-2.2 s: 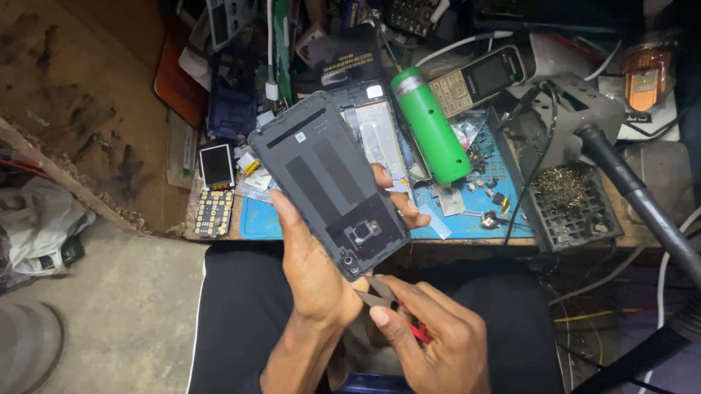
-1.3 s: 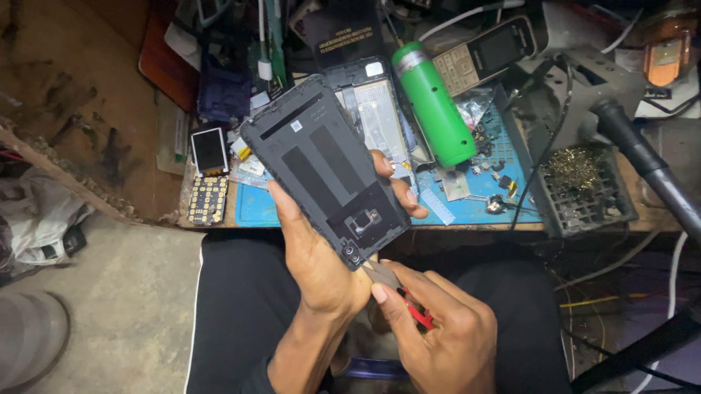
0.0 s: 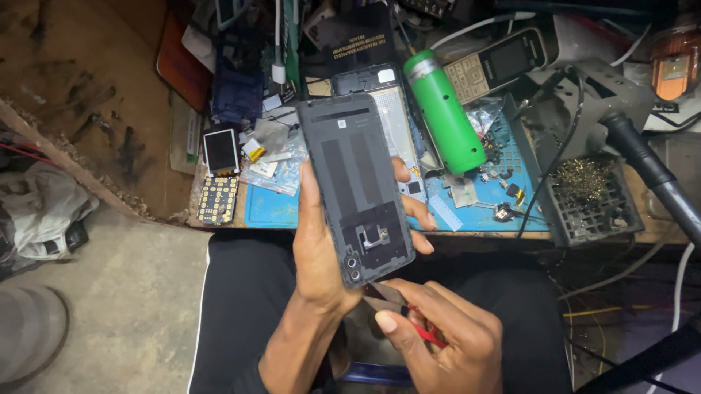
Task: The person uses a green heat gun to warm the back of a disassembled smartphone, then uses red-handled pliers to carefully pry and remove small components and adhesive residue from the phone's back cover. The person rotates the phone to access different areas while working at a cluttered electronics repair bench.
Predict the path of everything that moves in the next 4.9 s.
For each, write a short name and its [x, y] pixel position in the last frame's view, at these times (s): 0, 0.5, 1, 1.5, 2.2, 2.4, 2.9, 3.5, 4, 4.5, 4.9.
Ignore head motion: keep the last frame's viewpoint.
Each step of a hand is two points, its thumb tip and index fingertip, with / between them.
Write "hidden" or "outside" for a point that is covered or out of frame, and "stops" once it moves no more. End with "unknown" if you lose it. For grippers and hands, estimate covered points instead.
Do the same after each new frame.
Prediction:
dark gray phone back cover: [356, 188] [367, 183] [354, 174] [372, 191] [362, 210] [362, 211] [364, 214] [365, 213] [366, 221] [365, 224] [360, 220]
red-handled snips: [412, 321] [429, 298] [463, 282] [470, 275] [465, 268] stops
left hand: [294, 168]/[387, 153] [284, 178]/[399, 148] [359, 177]/[376, 135] [387, 199]/[407, 170] [386, 212]/[414, 194] [387, 214]/[414, 197] [392, 215]/[415, 194] [388, 213]/[416, 194] [393, 222]/[417, 198] [390, 224]/[409, 197] [380, 219]/[412, 195]
right hand: [378, 313]/[391, 279] [401, 291]/[413, 262] [430, 272]/[442, 244] [443, 264]/[451, 238] [439, 251]/[449, 234] [440, 251]/[450, 234] [442, 251]/[449, 242] [443, 252]/[450, 240] [442, 250]/[449, 240] stops

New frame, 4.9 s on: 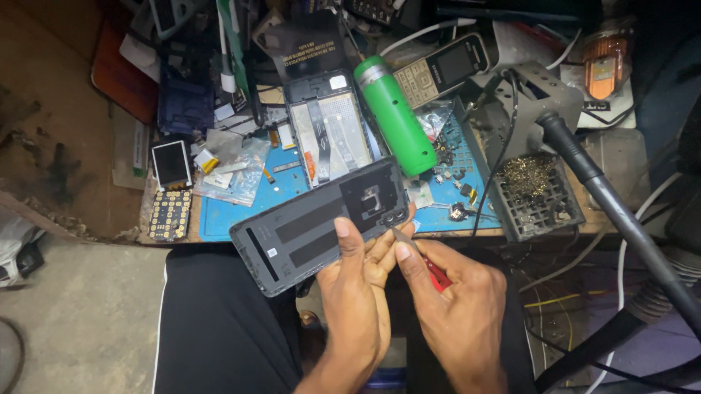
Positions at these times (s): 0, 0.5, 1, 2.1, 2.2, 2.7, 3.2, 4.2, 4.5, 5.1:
dark gray phone back cover: [321, 227] [321, 223] [324, 225] [325, 228] [325, 227] [328, 223] [334, 221] [327, 210] [336, 214] [355, 218]
red-handled snips: [428, 266] [422, 266] [420, 267] [413, 271] [413, 271] [412, 272] [407, 265] [417, 270] [419, 271] [417, 261]
left hand: [340, 225]/[373, 198] [335, 225]/[373, 199] [340, 223]/[376, 200] [341, 229]/[363, 201] [340, 226]/[366, 201] [337, 224]/[370, 201] [338, 222]/[374, 201] [337, 216]/[368, 201] [344, 228]/[374, 215] [356, 233]/[394, 222]
right hand: [403, 246]/[407, 242] [394, 255]/[406, 244] [391, 253]/[404, 241] [390, 251]/[396, 240] [390, 250]/[395, 239] [394, 256]/[393, 243] [398, 252]/[388, 259] [390, 265]/[394, 244] [387, 260]/[398, 242] [402, 253]/[401, 255]

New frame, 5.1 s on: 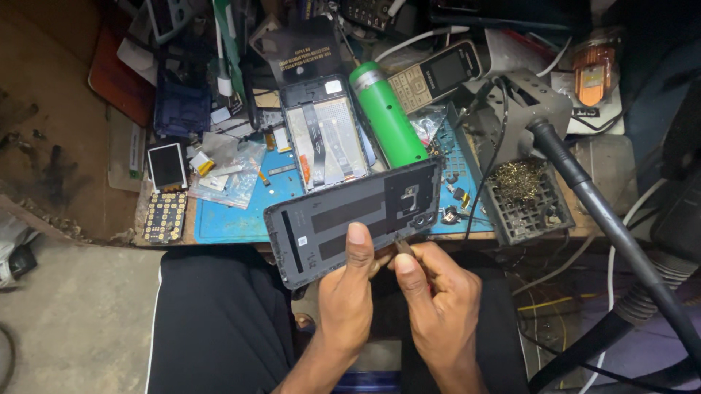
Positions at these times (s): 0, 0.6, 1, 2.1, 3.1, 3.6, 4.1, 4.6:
dark gray phone back cover: [353, 220] [359, 220] [366, 221] [354, 214] [367, 217] [339, 207] [343, 214] [357, 217]
red-handled snips: [413, 263] [413, 267] [413, 266] [415, 263] [414, 287] [427, 275] [434, 270] [428, 274]
left hand: [353, 234]/[390, 224] [352, 229]/[384, 221] [355, 222]/[378, 214] [349, 219]/[388, 214] [349, 213]/[394, 219] [332, 214]/[363, 190] [343, 230]/[380, 210] [336, 234]/[384, 212]
right hand: [399, 254]/[397, 256] [410, 261]/[392, 263] [400, 282]/[395, 266] [427, 261]/[395, 273] [449, 280]/[395, 289] [460, 266]/[405, 264] [408, 262]/[413, 246] [397, 261]/[407, 248]

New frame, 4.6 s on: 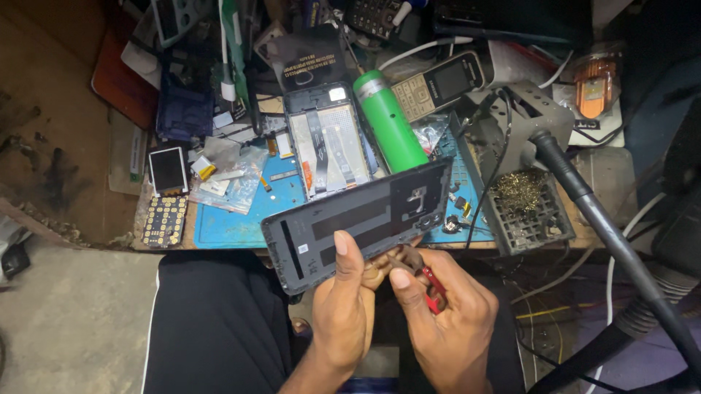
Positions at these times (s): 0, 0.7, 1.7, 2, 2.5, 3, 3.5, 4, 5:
dark gray phone back cover: [357, 223] [361, 228] [367, 229] [369, 228] [353, 215] [372, 221] [373, 206] [380, 215] [444, 212]
red-handled snips: [427, 281] [431, 286] [432, 281] [434, 283] [435, 287] [450, 273] [442, 279] [436, 279] [499, 315]
left hand: [336, 240]/[384, 218] [347, 245]/[391, 226] [352, 248]/[397, 232] [355, 251]/[397, 235] [341, 231]/[381, 212] [374, 249]/[379, 221] [342, 227]/[356, 197] [348, 230]/[362, 215] [383, 233]/[374, 234]
right hand: [396, 268]/[407, 255] [405, 267]/[410, 264] [404, 263]/[411, 256] [408, 263]/[415, 256] [409, 277]/[414, 264] [425, 264]/[427, 256] [412, 267]/[422, 246] [404, 266]/[423, 246] [448, 270]/[452, 259]

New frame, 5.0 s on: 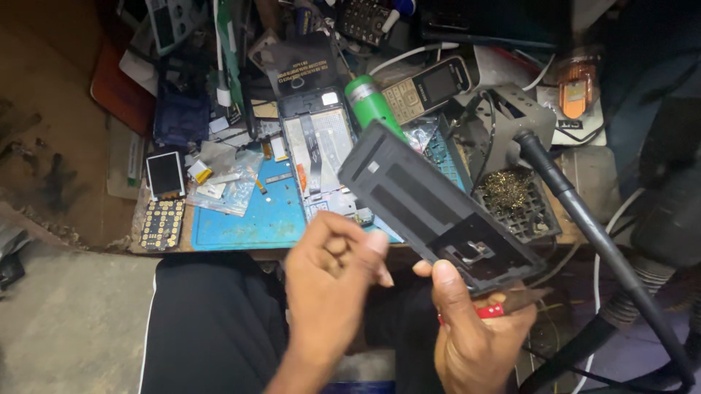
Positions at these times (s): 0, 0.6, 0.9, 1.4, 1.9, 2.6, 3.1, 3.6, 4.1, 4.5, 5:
dark gray phone back cover: [438, 211] [413, 219] [397, 230] [405, 225] [415, 214] [391, 214] [394, 211] [401, 212] [411, 208] stops
red-handled snips: [493, 310] [470, 309] [459, 304] [458, 304] [462, 299] [444, 308] [441, 308] [445, 307] [456, 306] [468, 302] [457, 308]
left hand: [380, 232]/[371, 234] [398, 252]/[394, 246] [396, 261]/[389, 251] [399, 257]/[383, 256] [393, 249]/[389, 249] [377, 247]/[372, 245] [359, 247]/[361, 251] [357, 250]/[361, 248] [359, 258]/[366, 250] [395, 253]/[388, 237] [385, 249]/[380, 244]
right hand: [443, 267]/[447, 256] [418, 274]/[427, 262] [410, 275]/[420, 274] [415, 276]/[420, 259] [423, 269]/[424, 255] [403, 277]/[403, 261] [407, 277]/[407, 258] [410, 272]/[411, 261] [426, 268]/[422, 257] [445, 262]/[435, 262] [422, 269]/[425, 256]

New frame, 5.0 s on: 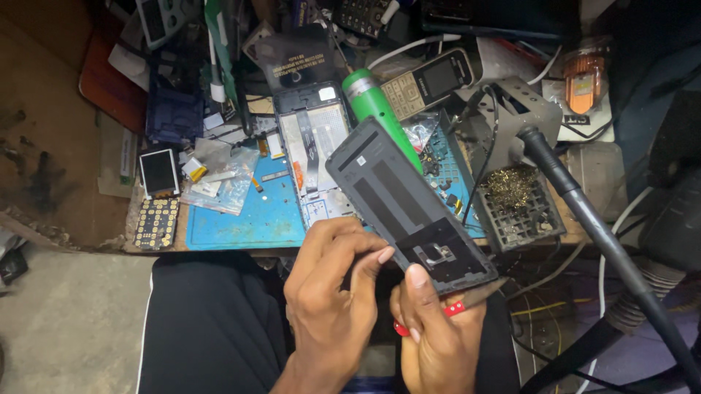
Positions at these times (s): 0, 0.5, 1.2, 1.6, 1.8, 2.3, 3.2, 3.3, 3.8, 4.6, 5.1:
dark gray phone back cover: [409, 208] [406, 212] [410, 213] [414, 210] [416, 209] [428, 207] [412, 226] [421, 230] [433, 230] [444, 225] [426, 236]
red-handled snips: [452, 309] [452, 305] [458, 303] [466, 296] [470, 293] [477, 293] [439, 307] [445, 301] [455, 299] [461, 291] [449, 299]
left hand: [379, 249]/[373, 244] [366, 251]/[377, 254] [365, 257]/[370, 253] [371, 254]/[367, 254] [372, 251]/[364, 255] [354, 237]/[353, 227] [379, 245]/[368, 244] [385, 250]/[376, 251] [365, 258]/[362, 260] [292, 224]/[293, 224] [253, 213]/[259, 217]
right hand: [417, 269]/[421, 256] [412, 267]/[408, 268] [418, 264]/[408, 268] [426, 257]/[411, 262] [431, 258]/[421, 252] [442, 257]/[432, 252] [422, 274]/[413, 251] [421, 267]/[412, 249] [426, 262]/[422, 246] [440, 257]/[432, 245] [424, 270]/[414, 254]

